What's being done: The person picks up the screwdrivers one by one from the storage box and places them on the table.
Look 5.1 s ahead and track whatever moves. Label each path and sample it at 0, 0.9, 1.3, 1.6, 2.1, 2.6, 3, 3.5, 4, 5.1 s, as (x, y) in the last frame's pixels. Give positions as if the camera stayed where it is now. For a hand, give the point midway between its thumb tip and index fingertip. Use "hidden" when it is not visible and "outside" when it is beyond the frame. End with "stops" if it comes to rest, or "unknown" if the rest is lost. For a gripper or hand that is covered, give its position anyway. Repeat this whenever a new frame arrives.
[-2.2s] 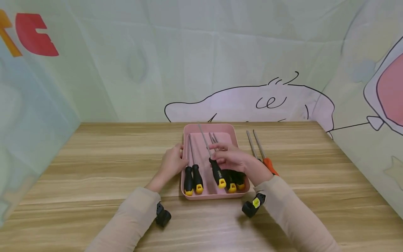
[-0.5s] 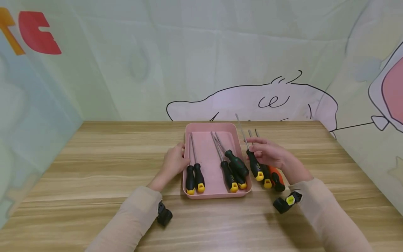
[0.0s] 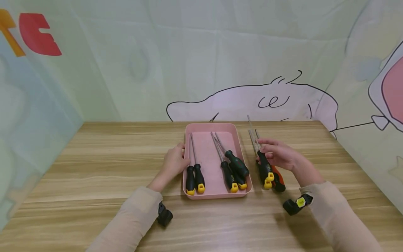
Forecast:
black and yellow screwdriver: (261, 156) (274, 158) (278, 159) (280, 160) (281, 164) (280, 166) stops
right hand: (250, 146) (261, 147) (265, 149) (267, 151) (267, 155) (266, 159) (267, 160) (267, 161) (265, 161) (266, 151)

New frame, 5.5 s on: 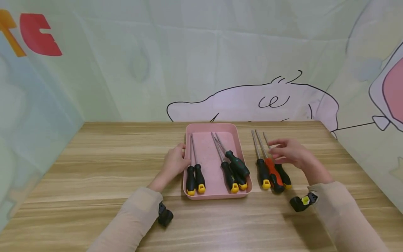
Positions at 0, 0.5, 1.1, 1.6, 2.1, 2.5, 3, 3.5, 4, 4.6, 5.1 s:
right hand: (259, 148) (249, 146) (234, 146) (226, 146) (219, 147) (212, 150) (206, 152) (201, 154) (197, 158) (192, 162) (190, 163)

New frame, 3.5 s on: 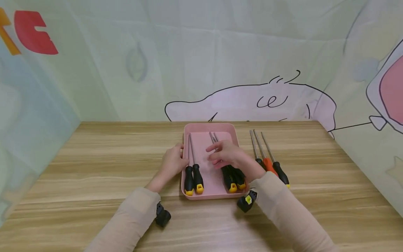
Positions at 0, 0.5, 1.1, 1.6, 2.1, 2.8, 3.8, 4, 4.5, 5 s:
right hand: (200, 154) (195, 158) (190, 162) (188, 163) (186, 164) (187, 164) (187, 162) stops

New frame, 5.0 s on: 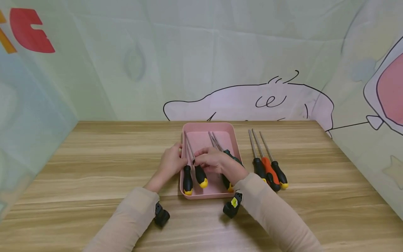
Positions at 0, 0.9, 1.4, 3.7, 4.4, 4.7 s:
black and yellow screwdriver: (196, 164) (198, 158) (200, 153) hidden (246, 147) (253, 147)
right hand: (187, 159) (188, 152) (191, 148) unknown

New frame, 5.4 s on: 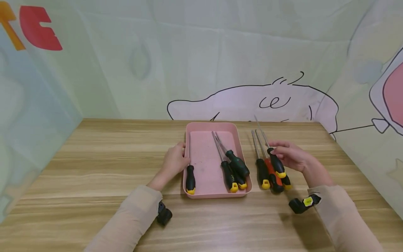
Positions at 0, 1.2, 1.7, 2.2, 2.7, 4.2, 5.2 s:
black and yellow screwdriver: (271, 153) (285, 159) (288, 162) (286, 165) (285, 165) (287, 162) (287, 162)
right hand: (260, 149) (274, 155) (276, 159) (274, 162) (274, 162) (264, 145) (224, 146)

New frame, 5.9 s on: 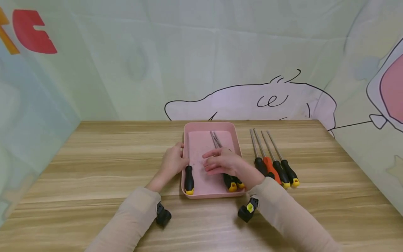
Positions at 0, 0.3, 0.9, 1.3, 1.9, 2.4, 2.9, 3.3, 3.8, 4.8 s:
black and yellow screwdriver: (188, 169) (188, 169) (188, 169) (189, 168) (188, 168) (188, 168) (191, 166) (192, 164) (196, 159) (208, 155)
right hand: (197, 159) (191, 162) (183, 167) (181, 168) (180, 169) (181, 168) (183, 166) (184, 164) (189, 158) (201, 153)

